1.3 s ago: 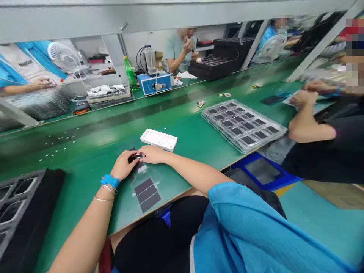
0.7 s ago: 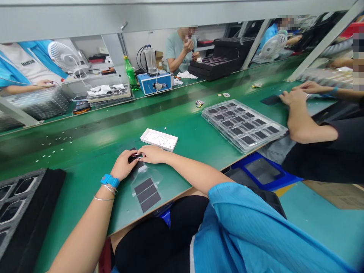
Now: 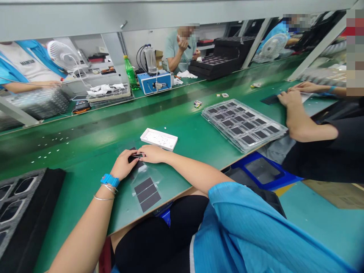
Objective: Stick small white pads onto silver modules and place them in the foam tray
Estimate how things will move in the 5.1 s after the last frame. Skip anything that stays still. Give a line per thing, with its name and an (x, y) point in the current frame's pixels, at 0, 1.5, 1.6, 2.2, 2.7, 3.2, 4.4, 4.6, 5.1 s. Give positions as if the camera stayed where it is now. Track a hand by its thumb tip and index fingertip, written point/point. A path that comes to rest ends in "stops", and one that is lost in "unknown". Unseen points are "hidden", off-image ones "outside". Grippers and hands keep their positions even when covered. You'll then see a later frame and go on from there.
purple watch module: (197, 104) (197, 104) (197, 104) (184, 108) (186, 108) (156, 108) (110, 149) (111, 149) (103, 149)
metal tweezers: (137, 155) (137, 156) (138, 156) (150, 155) stops
left hand: (138, 158)/(139, 152) (138, 158)/(140, 152) (139, 158)/(140, 152) (144, 160)/(144, 152) (148, 160)/(140, 145) (128, 148)/(125, 138) (134, 160)/(125, 145) (135, 159)/(126, 145) (130, 157)/(122, 142)
right hand: (139, 160)/(138, 157) (140, 159)/(138, 156) (143, 159)/(141, 157) (186, 110)/(189, 103) (189, 110)/(190, 105) (163, 110)/(164, 99) (133, 157)/(130, 160) (133, 157)/(132, 160) (144, 142)/(144, 146)

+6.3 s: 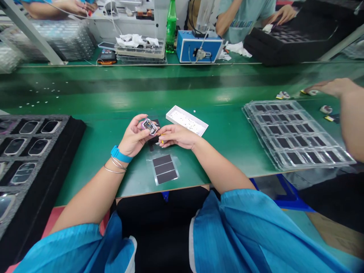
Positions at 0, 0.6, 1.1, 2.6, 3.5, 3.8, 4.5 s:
purple watch module: (150, 127) (159, 138) (151, 133) (151, 136) (151, 139) (154, 139) (154, 134)
left hand: (152, 131)/(147, 117) (160, 138)/(161, 127) (153, 130)/(153, 127) (154, 132)/(154, 129) (159, 134)/(156, 132) (159, 134)/(157, 132) (153, 134)/(158, 127)
right hand: (159, 139)/(157, 134) (160, 127)/(158, 120) (158, 127)/(155, 121) (154, 136)/(158, 136) (156, 139)/(155, 136) (156, 133)/(159, 122) (157, 134)/(155, 138)

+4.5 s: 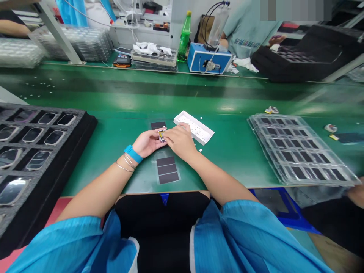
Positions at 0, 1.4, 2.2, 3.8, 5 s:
purple watch module: (162, 136) outside hidden hidden hidden
silver watch module: (272, 111) (272, 111) (272, 111) (250, 88) (164, 130)
left hand: (161, 136)/(166, 129) (29, 165)/outside unknown
right hand: (164, 135)/(162, 139) (149, 168)/(144, 154) (172, 123)/(167, 116) (240, 93)/(246, 86) (165, 136)/(162, 136)

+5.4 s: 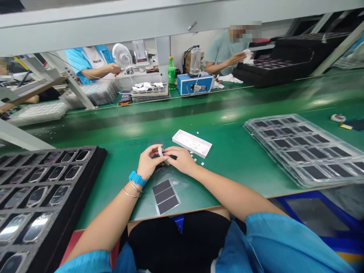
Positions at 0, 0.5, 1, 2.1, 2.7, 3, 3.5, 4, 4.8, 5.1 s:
silver watch module: (161, 152) (163, 153) (160, 155) (158, 156) (155, 155) (156, 157) (162, 162) (150, 161) (144, 164) (146, 163)
left hand: (169, 158)/(162, 146) (169, 157)/(162, 146) (170, 157)/(162, 146) (163, 157)/(162, 146) (160, 155)/(158, 145) (161, 155)/(160, 146) (166, 158)/(167, 153) (157, 153)/(157, 149) (153, 156)/(153, 153) (153, 156)/(153, 152)
right hand: (165, 156)/(161, 156) (165, 156)/(162, 157) (167, 156)/(163, 156) (167, 151)/(166, 150) (165, 160)/(166, 155) (169, 150)/(169, 150) (168, 153)/(166, 146) (162, 148)/(160, 145) (161, 162)/(159, 163) (160, 161)/(160, 163)

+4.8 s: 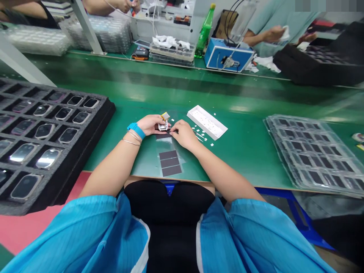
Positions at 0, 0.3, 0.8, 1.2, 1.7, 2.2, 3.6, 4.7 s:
silver watch module: (163, 126) (163, 125) (170, 128) (172, 130) (171, 130) (171, 130) (173, 125) (145, 102)
left hand: (166, 124)/(167, 120) (166, 123)/(167, 120) (175, 127)/(174, 123) (176, 128)/(176, 126) (176, 127)/(177, 125) (175, 128)/(177, 125) (174, 122)/(178, 119) (153, 106)/(145, 93)
right hand: (170, 132)/(169, 133) (170, 131)/(169, 133) (173, 128)/(175, 129) (175, 128)/(179, 127) (175, 130)/(175, 123) (175, 130)/(174, 124) (177, 125)/(171, 129) (175, 124)/(178, 113)

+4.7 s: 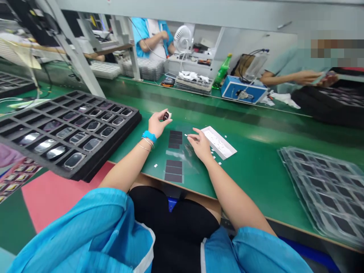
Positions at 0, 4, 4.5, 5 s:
metal tweezers: hidden (197, 128) (190, 131) (197, 126)

